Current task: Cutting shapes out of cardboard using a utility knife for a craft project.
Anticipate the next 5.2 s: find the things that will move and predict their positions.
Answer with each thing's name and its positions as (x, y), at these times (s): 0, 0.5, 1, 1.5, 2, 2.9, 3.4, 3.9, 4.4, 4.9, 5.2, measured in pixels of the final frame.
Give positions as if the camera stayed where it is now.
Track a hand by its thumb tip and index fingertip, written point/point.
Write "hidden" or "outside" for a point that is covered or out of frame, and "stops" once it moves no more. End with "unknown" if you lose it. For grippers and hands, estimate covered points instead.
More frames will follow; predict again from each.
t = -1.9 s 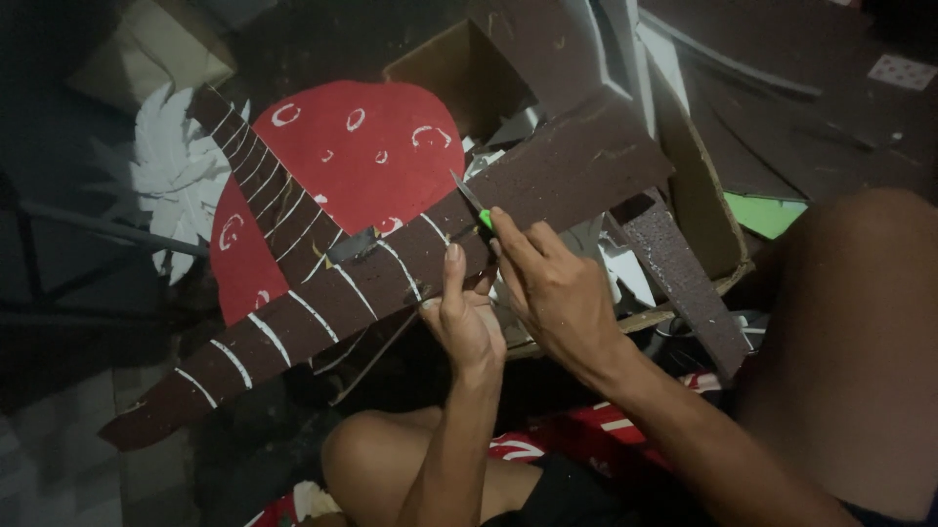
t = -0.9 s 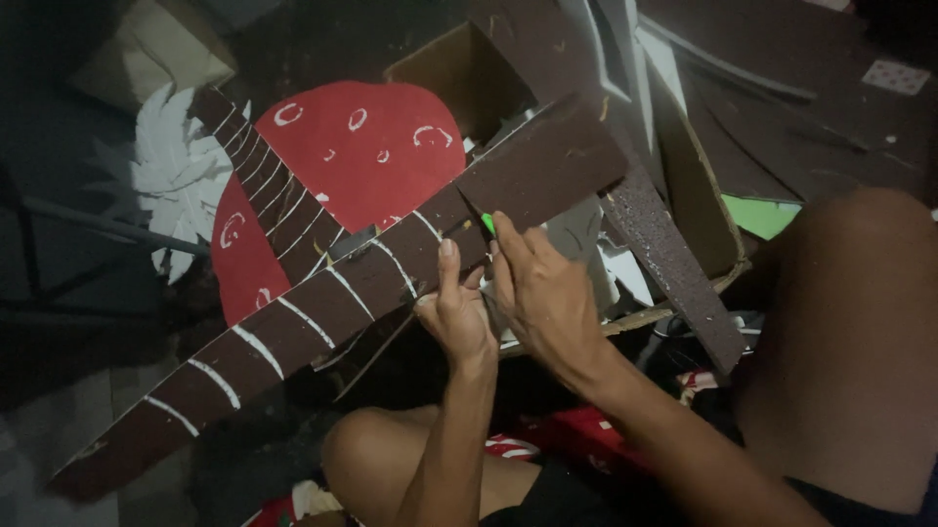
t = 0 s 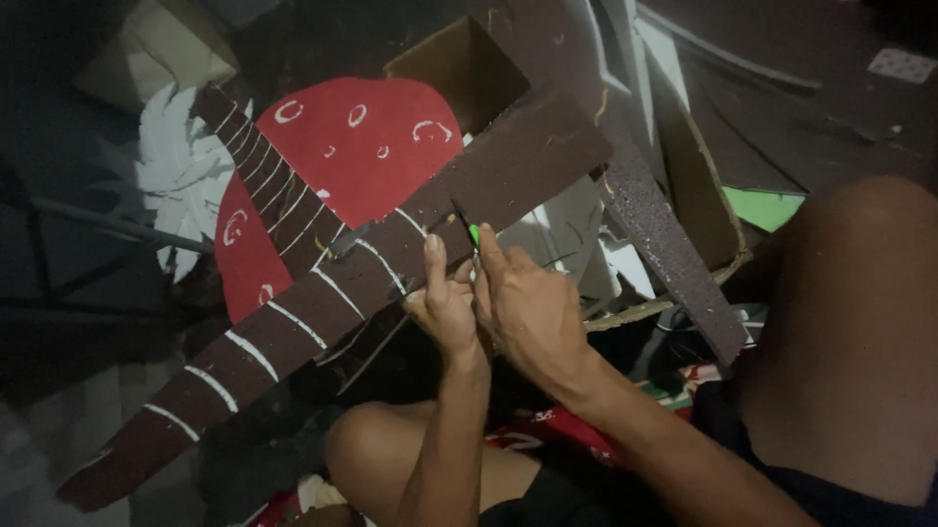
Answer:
long tapered brown board with white stripes: (362, 281) (345, 283) (347, 283) (344, 285) (344, 286) (347, 263) (345, 265) stops
green utility knife: (473, 233) (465, 241) (470, 246) (474, 256) (484, 275) (526, 227) (506, 225) (501, 247) (500, 257) (502, 257) (499, 267)
left hand: (431, 242)/(434, 244) (418, 260)/(424, 262) (418, 256)/(433, 269) (427, 253)/(429, 265) (418, 250)/(415, 266) (418, 236)/(408, 257) (417, 229)/(411, 260) (416, 242)/(417, 266) (413, 233)/(407, 266) (413, 232)/(407, 257) (412, 238)/(411, 258)
right hand: (485, 272)/(482, 229) (472, 272)/(468, 269) (475, 278)/(468, 276) (479, 287)/(477, 281) (488, 306)/(486, 301) (545, 251)/(532, 224) (521, 247)/(511, 230) (524, 268)/(512, 250) (518, 279)/(509, 255) (517, 279)/(507, 261) (514, 287)/(505, 269)

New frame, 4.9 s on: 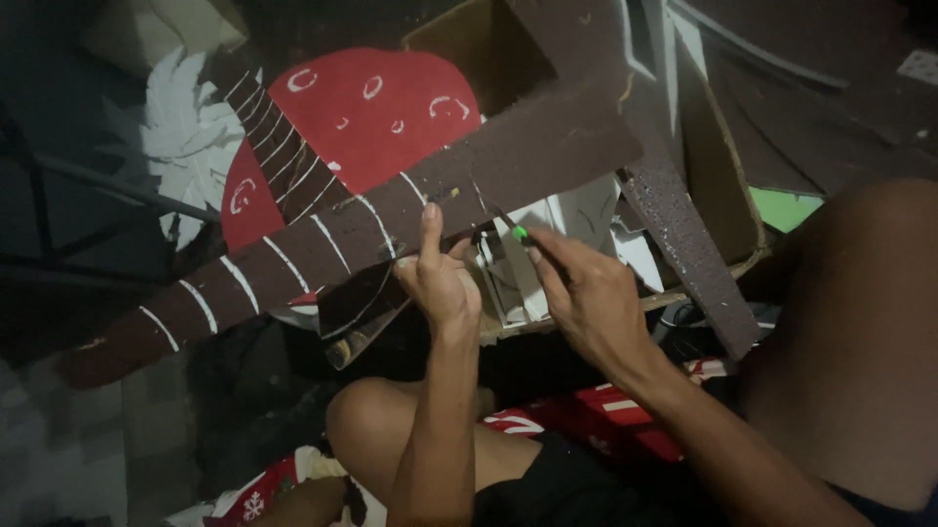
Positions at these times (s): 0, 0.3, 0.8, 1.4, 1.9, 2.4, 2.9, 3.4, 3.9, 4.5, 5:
long tapered brown board with white stripes: (356, 237) (353, 237) (344, 251) (341, 237) (318, 203) (324, 219) (311, 240) (321, 238) (319, 241) (317, 245) (310, 257)
green utility knife: (520, 233) (517, 243) (532, 266) (497, 152) (529, 154) (523, 165) (540, 171) (498, 177) (494, 181) (504, 207) (503, 242)
left hand: (429, 206)/(422, 232) (428, 213)/(425, 234) (419, 216)/(415, 225) (418, 220)/(435, 271) (404, 212)/(390, 219) (444, 214)/(457, 218) (431, 177)/(461, 214) (449, 203)/(442, 198) (445, 207)/(437, 204) (446, 207)/(439, 207) (436, 211)/(434, 215)
right hand: (535, 255)/(525, 237) (531, 263)/(522, 245) (546, 289)/(542, 270) (467, 195)/(490, 152) (533, 190)/(537, 183) (487, 226)/(521, 167) (549, 195)/(539, 182) (512, 196)/(501, 179) (518, 200)/(507, 182) (522, 228)/(509, 206) (521, 271)/(510, 245)

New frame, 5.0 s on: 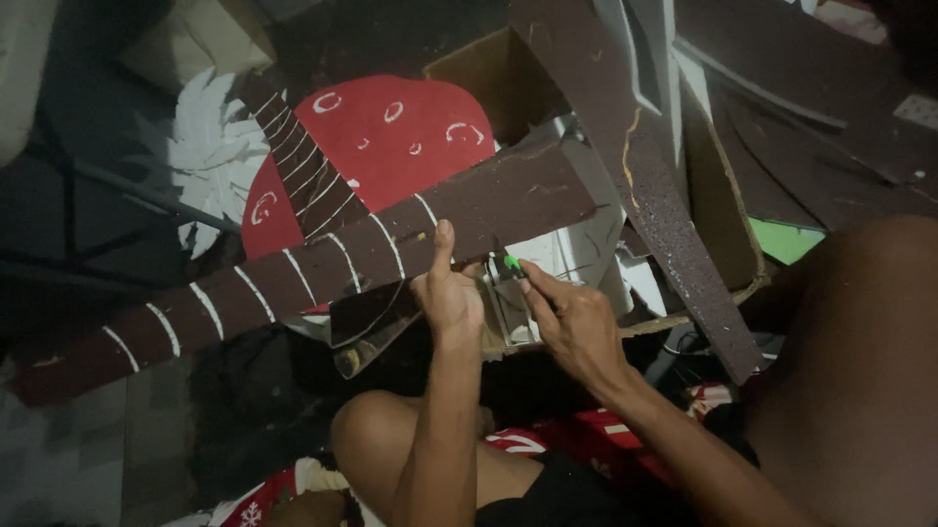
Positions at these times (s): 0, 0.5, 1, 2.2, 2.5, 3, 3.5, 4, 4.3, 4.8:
long tapered brown board with white stripes: (322, 271) (318, 289) (312, 291) (312, 297) (311, 296) (312, 297) (308, 302) (302, 307) (299, 292) (318, 276)
green utility knife: (511, 263) (508, 286) (562, 221) (462, 210) (463, 214) (476, 236) (483, 260) (493, 286) (549, 278) (506, 213)
left hand: (447, 230)/(445, 234) (433, 225)/(439, 234) (433, 222)/(437, 228) (431, 239)/(436, 239) (426, 234)/(438, 240) (438, 246)/(444, 251) (422, 226)/(418, 227) (418, 229)/(420, 234) (414, 226)/(417, 231) (447, 218)/(453, 230)
right hand: (529, 292)/(518, 266) (520, 310)/(513, 281) (569, 250)/(565, 221) (474, 247)/(464, 209) (473, 252)/(467, 214) (487, 275)/(482, 233) (493, 297)/(489, 256) (502, 324)/(498, 276) (556, 311)/(545, 280) (516, 244)/(508, 207)

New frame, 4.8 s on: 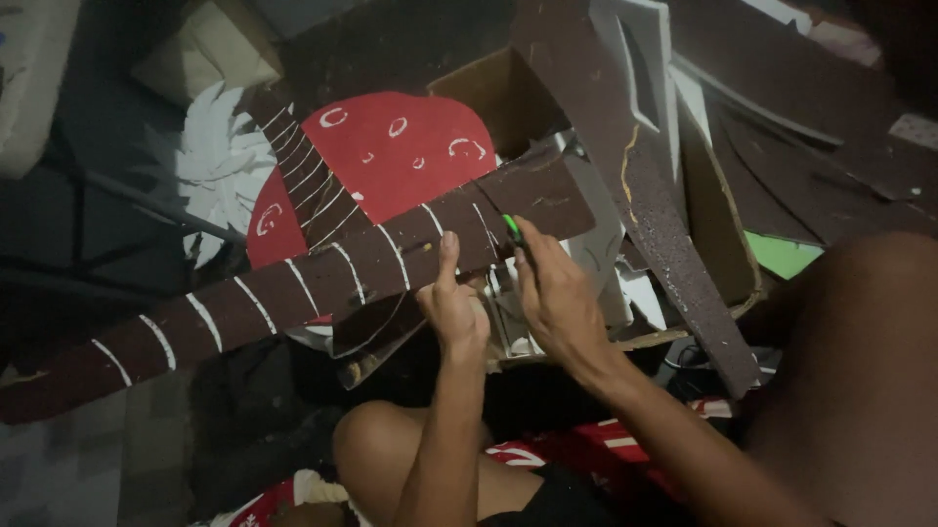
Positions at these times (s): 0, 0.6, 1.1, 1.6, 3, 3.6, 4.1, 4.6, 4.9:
long tapered brown board with white stripes: (325, 283) (326, 272) (326, 269) (332, 303) (318, 309) (313, 312) (312, 314) (306, 322) (287, 295)
green utility knife: (510, 224) (495, 204) (507, 225) (501, 229) (475, 235) (476, 253) (479, 272) (489, 298) (539, 269)
left hand: (452, 229)/(457, 240) (450, 234)/(448, 236) (450, 235)/(447, 237) (450, 236)/(445, 238) (434, 229)/(435, 233) (437, 243)/(435, 246) (435, 244)/(429, 247) (421, 248)/(413, 239) (408, 238)/(412, 244)
right hand: (519, 255)/(511, 218) (513, 225)/(502, 207) (528, 251)/(517, 227) (516, 265)/(504, 224) (494, 290)/(480, 233) (491, 314)/(482, 252) (495, 330)/(486, 270) (503, 361)/(497, 296) (552, 302)/(545, 263)

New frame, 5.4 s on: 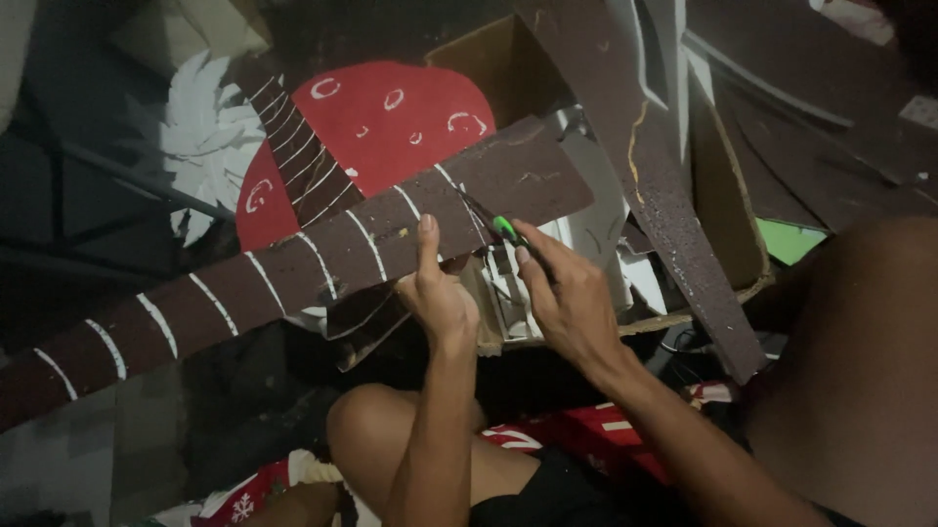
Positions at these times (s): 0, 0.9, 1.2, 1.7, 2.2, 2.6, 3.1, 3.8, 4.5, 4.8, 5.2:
long tapered brown board with white stripes: (293, 275) (294, 275) (290, 276) (296, 280) (300, 282) (305, 273) (323, 202) (301, 211) (287, 225) (279, 229) (272, 241)
green utility knife: (504, 228) (504, 244) (509, 273) (511, 272) (511, 276) (550, 247) (512, 203) (612, 147) (515, 173) (512, 182) (512, 206)
left hand: (424, 217)/(419, 221) (423, 218)/(423, 222) (422, 230)/(420, 233) (426, 226)/(417, 229) (429, 222)/(419, 225) (433, 220)/(459, 278) (469, 222)/(447, 221) (485, 207)/(477, 215) (477, 199)/(464, 213) (465, 204)/(459, 218) (458, 220)/(454, 230)
right hand: (520, 256)/(510, 224) (529, 270)/(516, 248) (531, 300)/(517, 272) (534, 299)/(518, 273) (531, 300)/(516, 276) (538, 264)/(547, 245) (503, 227)/(505, 190) (593, 166)/(588, 163) (533, 197)/(525, 171) (535, 206)/(521, 184) (528, 233)/(518, 207)

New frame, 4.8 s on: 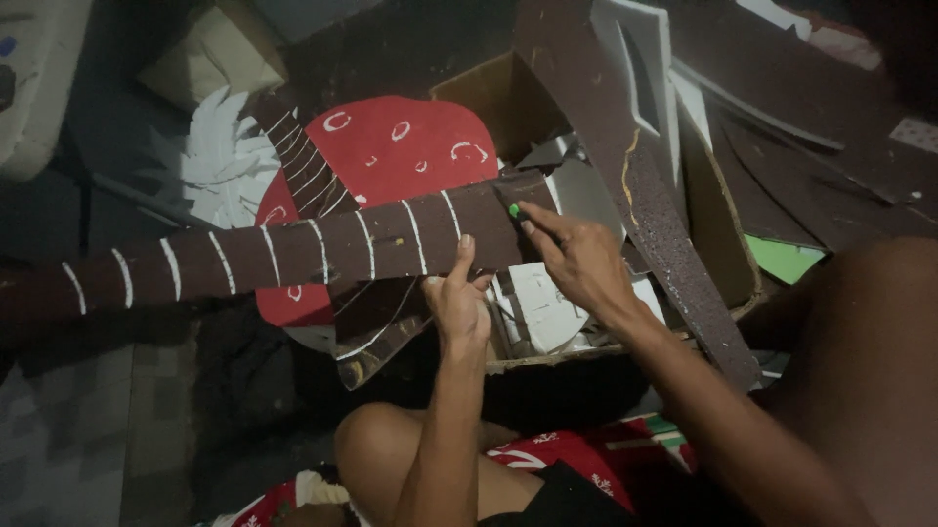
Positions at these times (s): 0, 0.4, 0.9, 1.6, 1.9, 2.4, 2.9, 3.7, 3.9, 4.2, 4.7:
long tapered brown board with white stripes: (298, 253) (290, 265) (272, 279) (272, 309) (280, 302) (268, 308) (290, 308) (307, 309) (296, 325) (299, 311) (277, 292)
green utility knife: (514, 211) (514, 233) (506, 274) (545, 266) (561, 214) (552, 229) (567, 234) (571, 233) (554, 234) (584, 228) (574, 250)
left hand: (471, 231)/(465, 244) (464, 246)/(460, 255) (447, 242)/(437, 251) (438, 234)/(435, 254) (446, 249)/(440, 252) (456, 258)/(448, 258) (455, 266)/(447, 257) (464, 262)/(460, 256) (467, 270)/(462, 262) (472, 283)/(461, 270) (461, 297)/(466, 287)
right hand: (536, 233)/(523, 213) (529, 258)/(520, 234) (521, 302)/(513, 272) (548, 286)/(545, 258) (568, 238)/(559, 208) (554, 247)/(553, 222) (572, 258)/(568, 230) (577, 254)/(573, 228) (565, 256)/(558, 224) (587, 251)/(588, 221) (581, 270)/(580, 245)

